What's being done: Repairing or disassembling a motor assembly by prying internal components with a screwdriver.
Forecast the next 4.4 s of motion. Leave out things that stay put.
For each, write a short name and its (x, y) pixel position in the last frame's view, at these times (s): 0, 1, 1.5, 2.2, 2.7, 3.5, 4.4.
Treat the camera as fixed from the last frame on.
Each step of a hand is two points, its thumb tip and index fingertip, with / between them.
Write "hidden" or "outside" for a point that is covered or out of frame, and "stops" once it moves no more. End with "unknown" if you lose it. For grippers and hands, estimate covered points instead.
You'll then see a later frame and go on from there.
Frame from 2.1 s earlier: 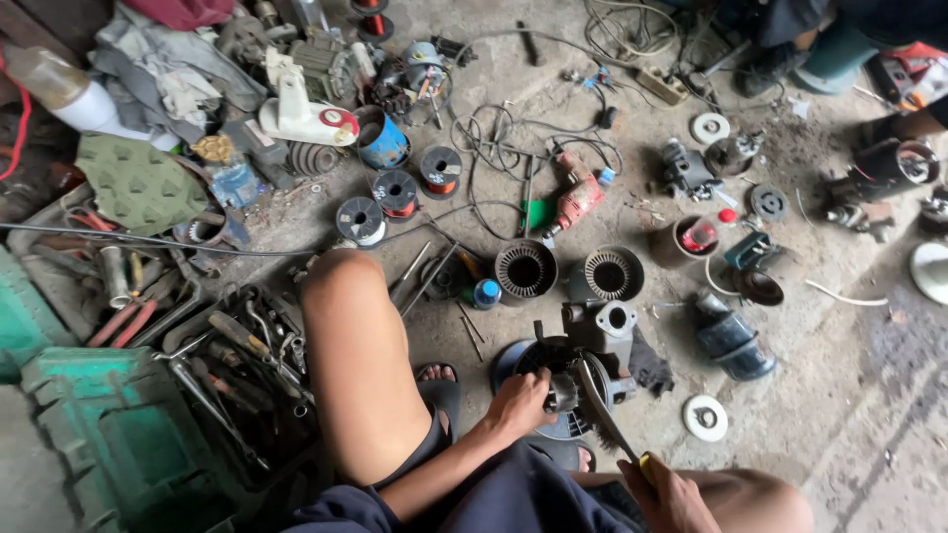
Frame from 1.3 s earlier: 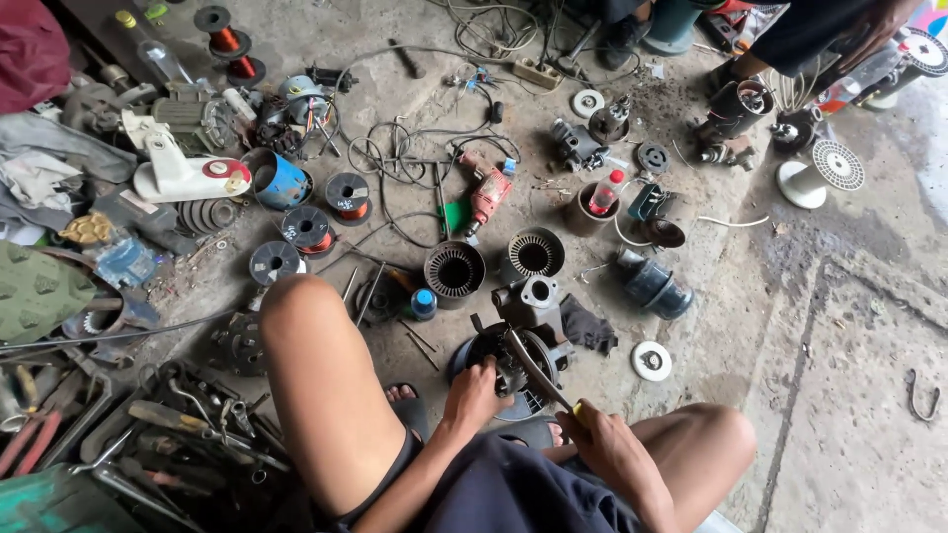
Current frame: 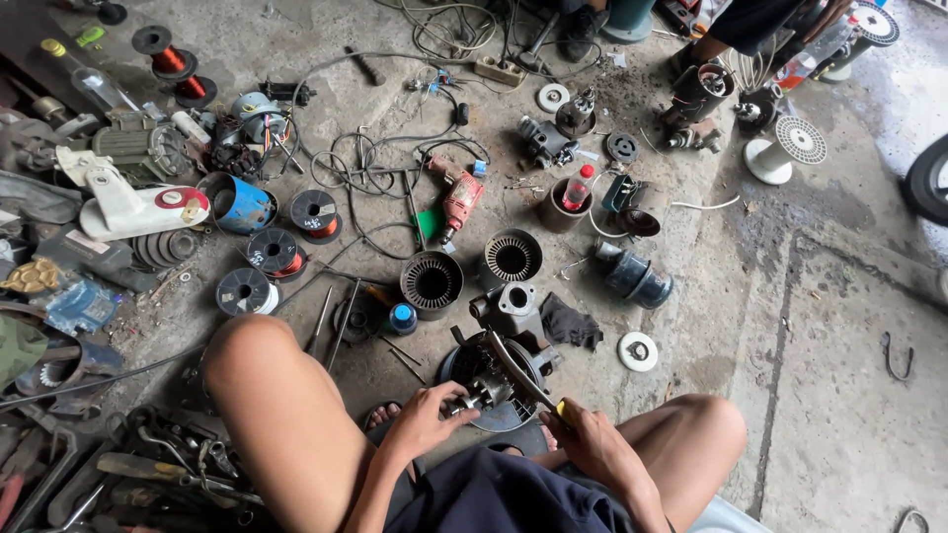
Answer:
wire brush with yellow handle: (526, 382) (533, 383) (508, 379) (472, 386) (476, 377) (481, 378) (489, 371)
pump motor assembly with metal rotor: (501, 361) (504, 363) (504, 362) (512, 362) (520, 364) (523, 362) (529, 354)
left hand: (476, 415)/(464, 396) (441, 370)/(455, 405) (445, 370)/(460, 408) (460, 383)/(472, 392) (456, 373)/(473, 365) (466, 391)/(478, 386) (475, 375)/(491, 380)
right hand: (547, 420)/(565, 435) (549, 421)/(570, 440) (504, 432)/(524, 425) (482, 430)/(490, 400) (473, 427)/(497, 406) (488, 427)/(495, 405) (488, 423)/(503, 404)

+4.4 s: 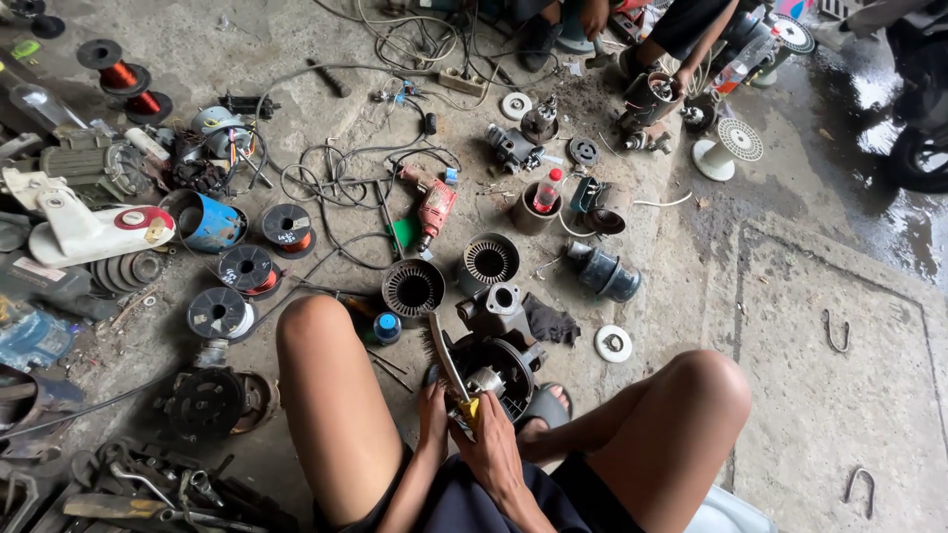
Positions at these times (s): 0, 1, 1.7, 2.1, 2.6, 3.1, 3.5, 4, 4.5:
wire brush with yellow handle: (452, 373) (452, 379) (456, 377) (515, 378) (516, 380) (504, 377) stops
pump motor assembly with metal rotor: (492, 355) (487, 368) (488, 365) (482, 365) (478, 365) (465, 365) stops
left hand: (439, 380)/(456, 384) (441, 398)/(435, 391) (442, 396)/(439, 392) (446, 369)/(453, 382) (474, 412)/(442, 385) (461, 403)/(435, 401) (462, 404)/(431, 393) (467, 406)/(434, 389) (464, 405)/(434, 386)
right hand: (454, 425)/(468, 405) (455, 428)/(469, 419) (456, 425)/(469, 414) (526, 415)/(542, 438) (543, 421)/(564, 424) (535, 415)/(557, 423) stops

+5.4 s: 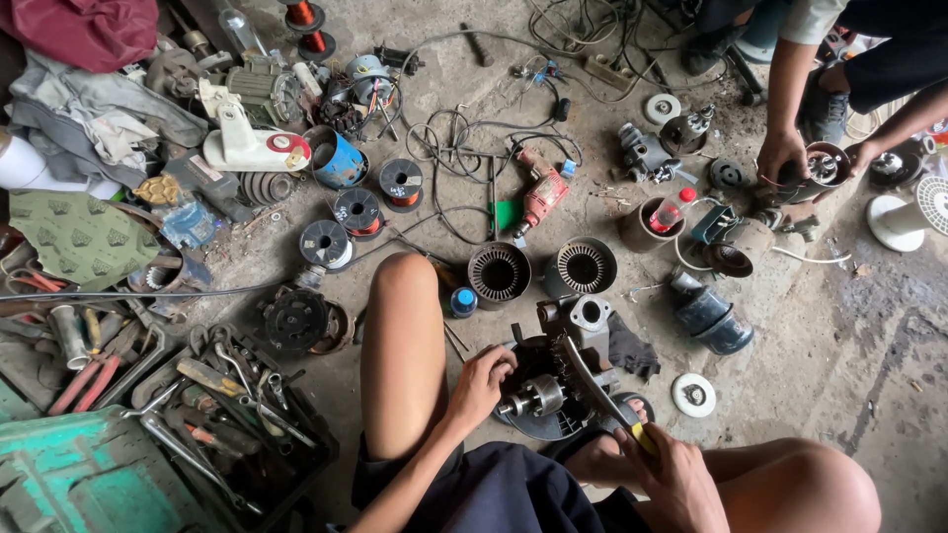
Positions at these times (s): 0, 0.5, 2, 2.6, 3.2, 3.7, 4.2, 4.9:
wire brush with yellow handle: (603, 395) (601, 396) (578, 386) (572, 393) (575, 396) (581, 410) (570, 390) (575, 403)
left hand: (502, 368)/(513, 366) (514, 379)/(518, 368) (534, 410)/(521, 368) (541, 404)/(523, 365) (534, 413)/(520, 365) (536, 419)/(520, 373) (535, 414)/(517, 366) (540, 403)/(520, 378)
right hand: (617, 439)/(642, 465) (615, 441)/(635, 463) (592, 437)/(600, 433) (597, 459)/(599, 433) (586, 447)/(594, 423) (604, 470)/(612, 451) (583, 451)/(599, 442) (593, 450)/(605, 432)

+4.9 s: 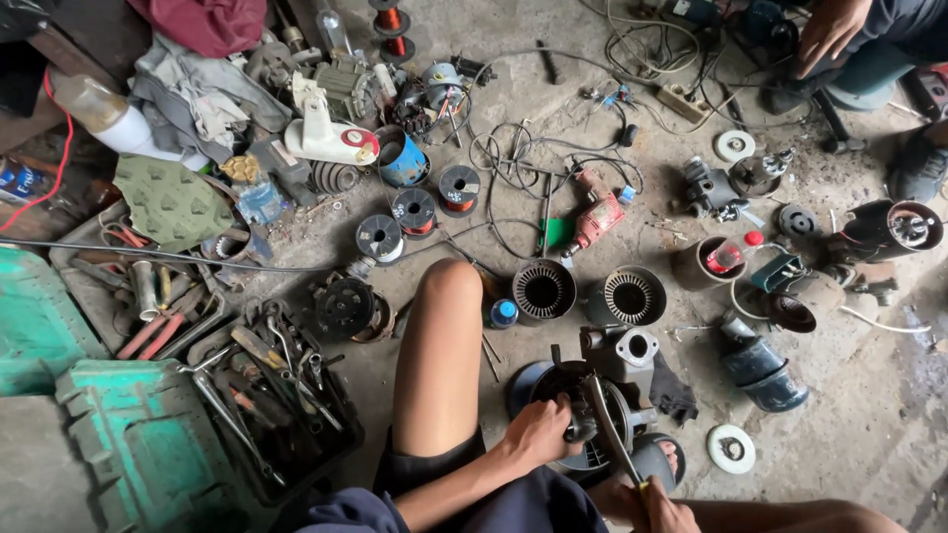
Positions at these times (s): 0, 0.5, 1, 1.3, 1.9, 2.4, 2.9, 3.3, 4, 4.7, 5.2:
wire brush with yellow handle: (613, 437) (614, 425) (632, 447) (633, 457) (650, 457) (668, 488) (640, 451) (604, 397) (617, 449) (592, 408) (590, 388)
pump motor assembly with metal rotor: (604, 403) (610, 404) (610, 415) (609, 408) (618, 414) (608, 413) (616, 405) (600, 395) (598, 400) (589, 393) (589, 386)
left hand: (578, 431)/(560, 402) (594, 451)/(572, 425) (595, 455)/(572, 422) (588, 449)/(573, 423) (598, 456)/(578, 427) (588, 458)/(569, 414) (587, 450)/(577, 411) (564, 439)/(559, 395) (562, 441)/(554, 397) (560, 436)/(548, 392) (558, 438)/(545, 399)
right hand: (627, 489)/(642, 473) (621, 489)/(639, 474) (641, 500)/(661, 508) (647, 512)/(665, 518) (667, 510)/(686, 525) outside (644, 511)/(656, 509) (614, 459)/(632, 466) (632, 500)/(658, 478) (601, 466)/(616, 458) (597, 446)/(616, 439)

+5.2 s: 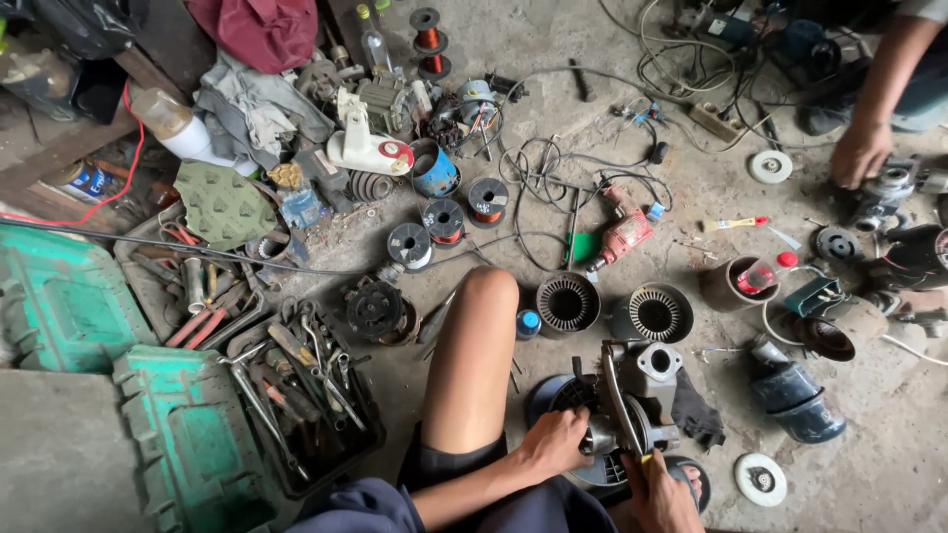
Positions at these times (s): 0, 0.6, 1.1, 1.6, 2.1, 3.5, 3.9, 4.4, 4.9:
wire brush with yellow handle: (627, 415) (630, 432) (632, 433) (618, 422) (637, 436) (662, 479) (669, 479) (671, 489) (676, 492)
pump motor assembly with metal rotor: (625, 410) (626, 413) (626, 410) (629, 416) (639, 439) (648, 440) (647, 432) (646, 443) (649, 443)
left hand: (589, 460)/(579, 419) (590, 457)/(577, 425) (591, 459)/(581, 422) (593, 468)/(580, 431) (607, 483)/(596, 453) (634, 490)/(619, 431) (633, 489)/(621, 440) stops
right hand: (632, 475)/(652, 471) (650, 481)/(666, 481) (661, 480)/(679, 475) (631, 477)/(649, 481) (643, 489)/(659, 495) outside outside outside outside

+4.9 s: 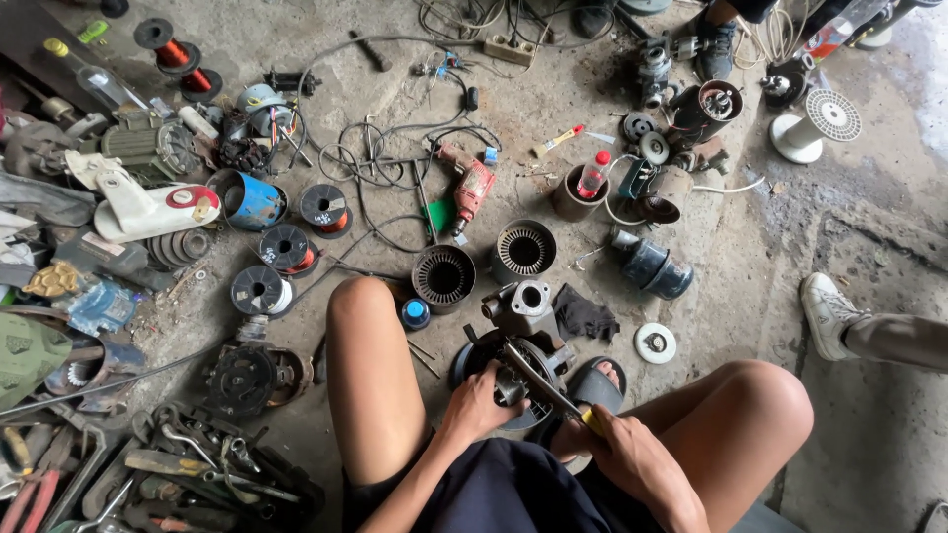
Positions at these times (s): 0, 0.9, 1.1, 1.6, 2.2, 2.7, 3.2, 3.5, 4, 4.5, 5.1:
wire brush with yellow handle: (551, 388) (530, 357) (553, 392) (531, 372) (531, 373) (540, 391) (530, 375) (545, 397) (533, 384) stops
right hand: (576, 431)/(596, 438) (550, 402)/(567, 410) (580, 437)/(597, 441) (553, 416)/(567, 421) (552, 417)/(565, 423) (569, 434)/(585, 434) (552, 421)/(570, 431) (569, 439)/(588, 444) (560, 423)/(582, 433) stops

